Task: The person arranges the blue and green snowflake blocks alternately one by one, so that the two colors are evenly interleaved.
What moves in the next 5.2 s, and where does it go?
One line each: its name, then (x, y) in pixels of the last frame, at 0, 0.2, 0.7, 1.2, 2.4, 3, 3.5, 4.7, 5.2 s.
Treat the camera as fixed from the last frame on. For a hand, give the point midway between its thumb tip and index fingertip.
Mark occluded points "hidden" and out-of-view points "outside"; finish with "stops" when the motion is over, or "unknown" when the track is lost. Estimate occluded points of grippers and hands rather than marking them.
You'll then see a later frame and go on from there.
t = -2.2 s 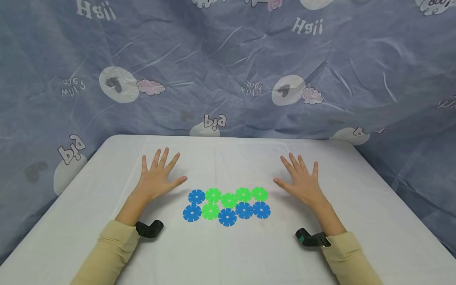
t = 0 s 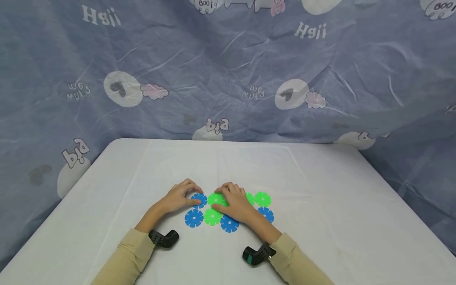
blue snowflake block: (199, 200) (199, 201) (197, 196) (195, 194) (195, 189) stops
green snowflake block: (215, 200) (215, 200) (216, 200) (217, 201) (218, 192) (215, 190) stops
left hand: (208, 198) (207, 199) (206, 194) (205, 194) (202, 189) stops
right hand: (219, 199) (219, 200) (219, 199) (220, 200) (220, 189) (219, 190) (217, 192) (205, 210) (199, 218)

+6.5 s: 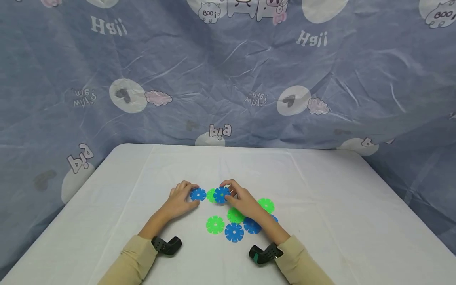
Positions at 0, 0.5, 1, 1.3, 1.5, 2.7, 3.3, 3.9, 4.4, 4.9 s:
blue snowflake block: (222, 195) (234, 189) (232, 194) stops
green snowflake block: (236, 215) (236, 215) (236, 215) (236, 215) (236, 215) (236, 215) (235, 216) (236, 215) (243, 194) (247, 193)
right hand: (227, 191) (240, 187) (237, 191) (235, 193) (235, 193) (243, 210) (243, 217) (241, 216) (245, 193) (248, 191)

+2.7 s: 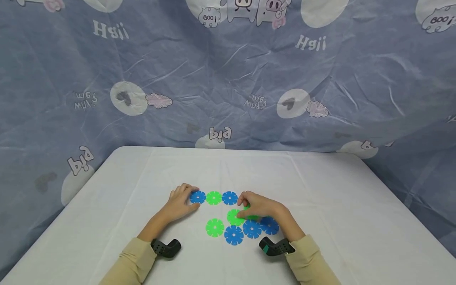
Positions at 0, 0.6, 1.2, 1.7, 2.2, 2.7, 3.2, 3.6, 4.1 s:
green snowflake block: (236, 217) (235, 218) (236, 217) (243, 196) (246, 195) (247, 197) stops
right hand: (243, 212) (243, 220) (241, 218) (245, 195) (248, 193) (249, 196) (248, 197) (249, 192) (246, 201)

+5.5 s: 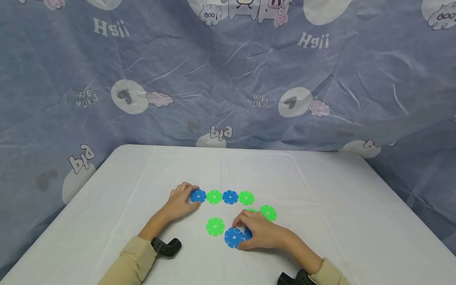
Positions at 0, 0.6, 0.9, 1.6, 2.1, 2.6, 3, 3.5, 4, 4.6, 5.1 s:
blue snowflake block: (234, 237) (239, 225) (256, 199) (263, 195) stops
green snowflake block: (268, 213) (268, 213) (268, 213) (268, 213) (268, 213) (268, 213) (268, 213) (268, 213) (267, 217) (266, 223) (267, 225)
right hand: (240, 238) (245, 221) (262, 197) (270, 196) (266, 198) (266, 200) (265, 199) (261, 210) (256, 215) (253, 219) (256, 216)

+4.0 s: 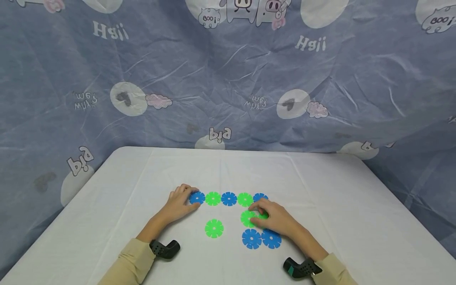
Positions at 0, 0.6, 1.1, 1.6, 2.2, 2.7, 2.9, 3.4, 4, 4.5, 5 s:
green snowflake block: (249, 219) (249, 220) (251, 218) (261, 204) (277, 197) stops
right hand: (255, 216) (252, 220) (255, 217) (265, 199) (282, 192) (283, 195) (282, 196) (280, 197) (279, 195) (263, 215) (253, 231)

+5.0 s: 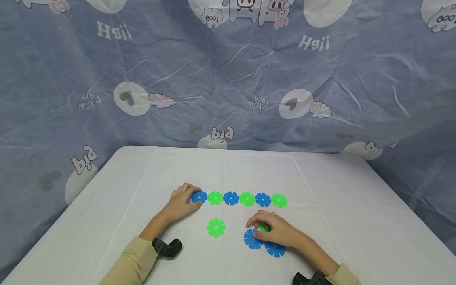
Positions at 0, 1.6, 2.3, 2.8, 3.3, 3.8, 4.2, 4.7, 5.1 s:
blue snowflake block: (254, 239) (257, 233) (265, 220) (289, 200) (297, 198) stops
right hand: (255, 231) (258, 233) (268, 216) (292, 196) (302, 195) (302, 197) (300, 197) (294, 201) (277, 217)

